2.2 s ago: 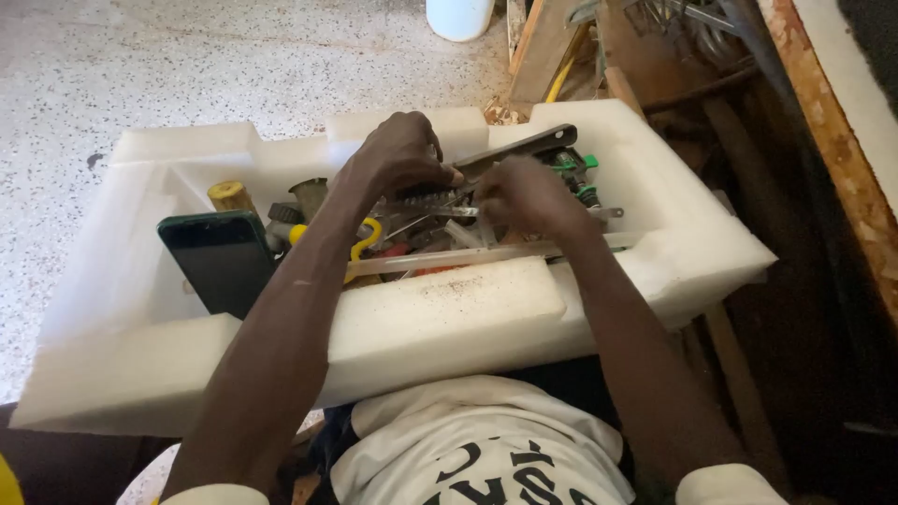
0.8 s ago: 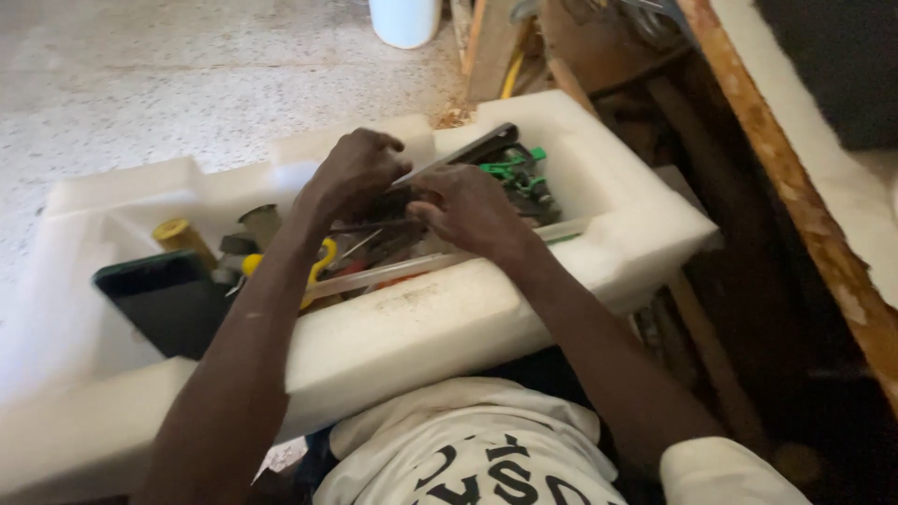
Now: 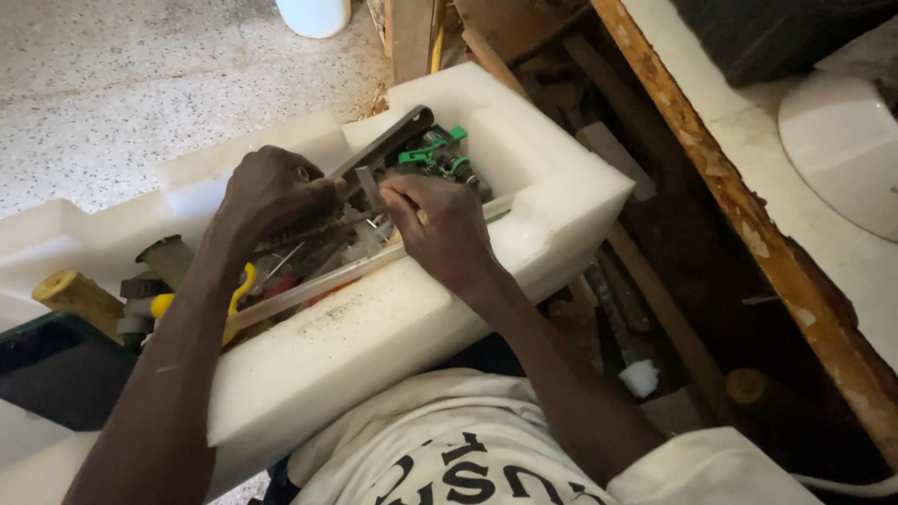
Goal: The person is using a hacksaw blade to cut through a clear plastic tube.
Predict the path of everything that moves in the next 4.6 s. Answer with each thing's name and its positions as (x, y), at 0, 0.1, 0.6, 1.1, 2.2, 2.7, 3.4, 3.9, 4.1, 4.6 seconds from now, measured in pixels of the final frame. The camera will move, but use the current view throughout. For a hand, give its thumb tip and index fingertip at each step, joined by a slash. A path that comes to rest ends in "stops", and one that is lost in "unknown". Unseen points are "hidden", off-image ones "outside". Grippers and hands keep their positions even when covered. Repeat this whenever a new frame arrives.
clear plastic tube: (351, 272) (351, 272) (352, 269) (350, 271) (361, 248) (340, 204) (439, 105) (168, 52) (236, 99) (136, 142)
left hand: (335, 188)/(320, 184) (333, 187)/(321, 180) (342, 178)/(324, 161) (342, 196)/(328, 196) (193, 61)/(195, 76) (111, 18)/(117, 50) (354, 203)/(352, 192) (329, 148)/(323, 167) (321, 161)/(326, 160) (330, 161)/(320, 125)
right hand: (377, 194)/(376, 190) (379, 194)/(376, 189) (416, 242)/(410, 234) (407, 249)/(421, 233) (195, 324)/(239, 317) (171, 234)/(201, 219) outside (205, 77)/(180, 56) (215, 107)/(193, 102) (153, 143)/(143, 136)

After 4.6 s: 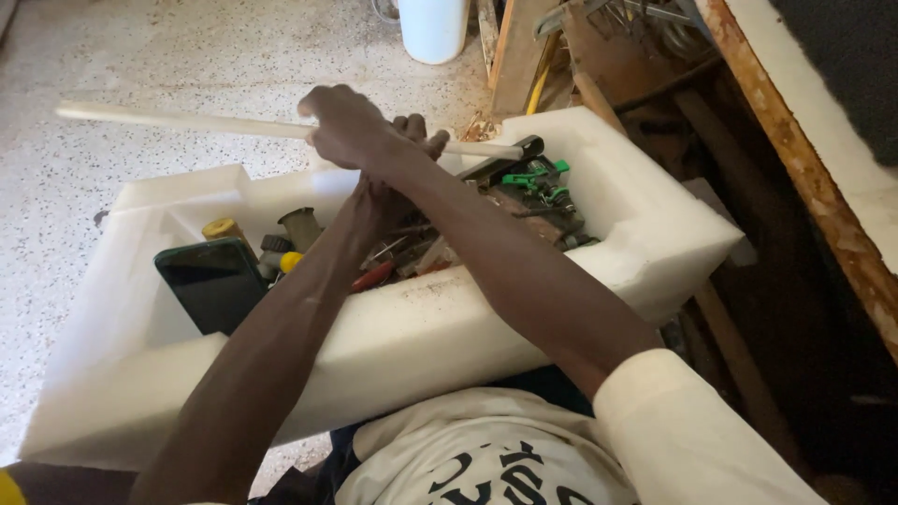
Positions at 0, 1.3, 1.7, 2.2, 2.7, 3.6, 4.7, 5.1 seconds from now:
clear plastic tube: (292, 130) (266, 173) (253, 182) (253, 211) (249, 216) stops
hacksaw blade: hidden (628, 128) (480, 95) (412, 128) (425, 147) stops
left hand: (439, 171)/(437, 139) (409, 154)/(414, 142) (412, 150)/(409, 142) (414, 150)/(408, 151) (414, 147)/(404, 150) stops
right hand: (312, 133)/(305, 126) (646, 134)/(630, 128) (517, 121)/(522, 121) (447, 169)/(436, 145) (452, 180)/(437, 155) (434, 157)/(438, 155) (427, 157)/(425, 145) (436, 154)/(440, 163)

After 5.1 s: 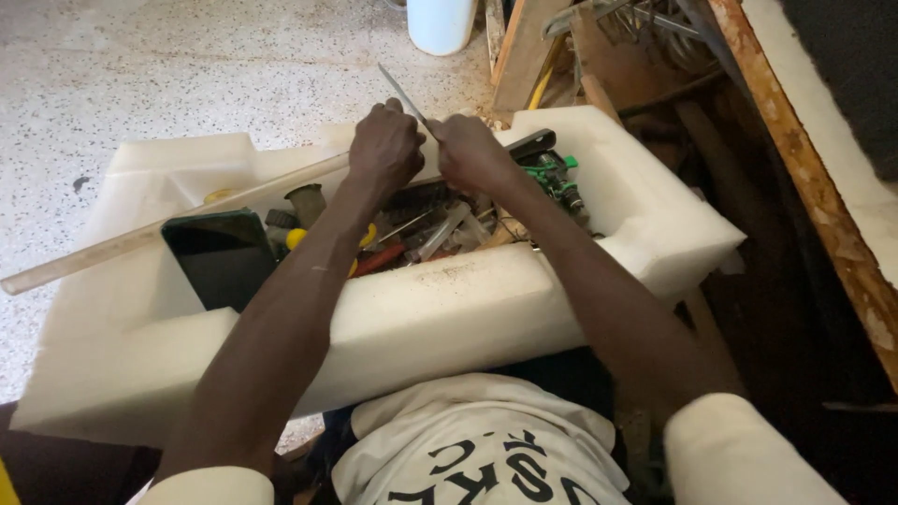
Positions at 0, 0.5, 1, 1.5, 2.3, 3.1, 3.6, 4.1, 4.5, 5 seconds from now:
hacksaw blade: (431, 129) (428, 128) (432, 131) (435, 132) (430, 129) (442, 139) (446, 141) (442, 142) (423, 122) (444, 143)
right hand: (443, 143)/(446, 153) (439, 152)/(437, 143) (445, 144)/(437, 147) (460, 150)/(437, 145) (448, 150)/(430, 133) (478, 169)/(453, 138) (479, 168)/(462, 155) (469, 186)/(448, 150) (433, 146)/(428, 137) (475, 174)/(455, 150)

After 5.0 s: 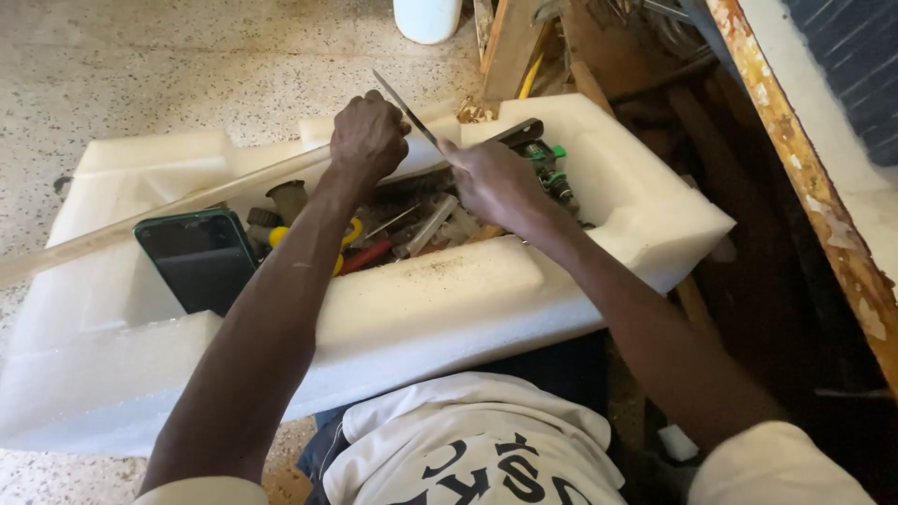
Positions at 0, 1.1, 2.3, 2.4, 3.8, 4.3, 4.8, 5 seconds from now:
hacksaw blade: (432, 137) (441, 144) (430, 133) (416, 122) (430, 136) (431, 132) (405, 115) (411, 118)
right hand: (464, 169)/(444, 144) (480, 177)/(454, 148) (456, 159)/(435, 134) (440, 136)/(429, 141) (460, 164)/(434, 131) (458, 154)/(443, 146) (416, 137)/(420, 129) (423, 143)/(425, 144)

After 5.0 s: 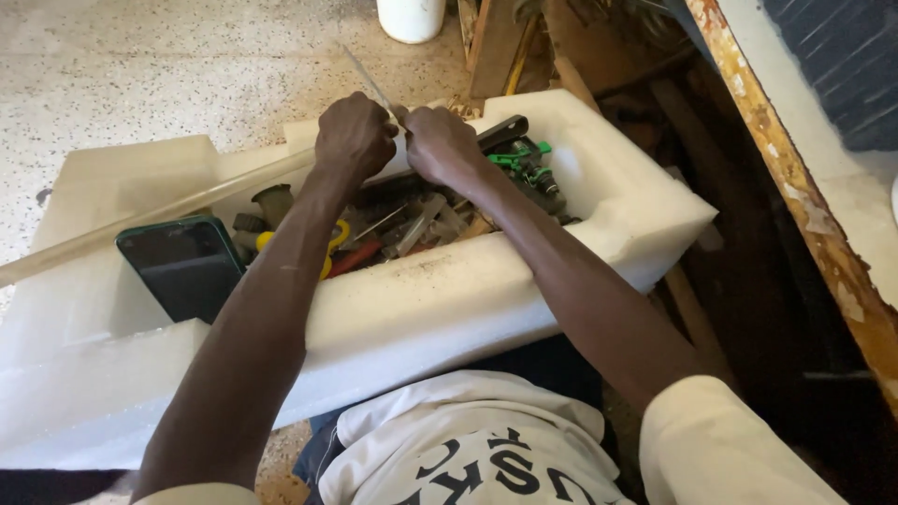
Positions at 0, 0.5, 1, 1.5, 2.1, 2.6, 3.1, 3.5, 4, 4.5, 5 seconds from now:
hacksaw blade: (394, 118) (416, 141) (400, 121) (410, 129) (400, 119) (422, 139) (417, 135) (404, 121) stops
right hand: (408, 142)/(410, 143) (445, 172)/(424, 150) (421, 137)/(401, 121) (437, 154)/(416, 137) (425, 144)/(399, 125) (452, 169)/(427, 144) (434, 159)/(425, 134) (417, 129)/(414, 138) (421, 136)/(400, 128) (422, 137)/(402, 126) (420, 132)/(412, 132)

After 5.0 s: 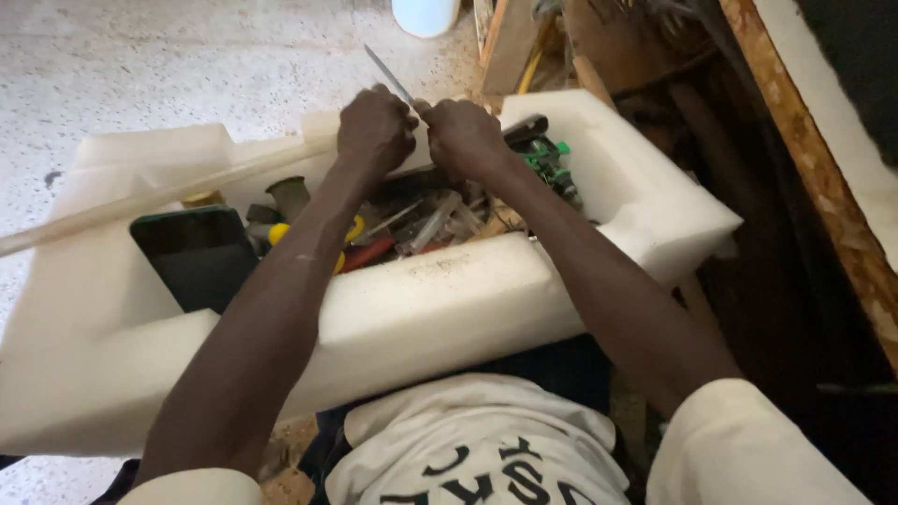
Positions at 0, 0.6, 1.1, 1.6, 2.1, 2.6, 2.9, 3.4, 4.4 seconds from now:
hacksaw blade: (420, 112) (441, 129) (430, 118) (429, 115) (448, 136) (419, 104) (437, 130) stops
right hand: (438, 127)/(429, 126) (481, 159)/(448, 129) (448, 134)/(425, 114) (457, 141)/(433, 118) (472, 155)/(450, 141) (429, 116)/(420, 113) (479, 165)/(441, 125) (450, 138)/(446, 131) (469, 153)/(442, 129)

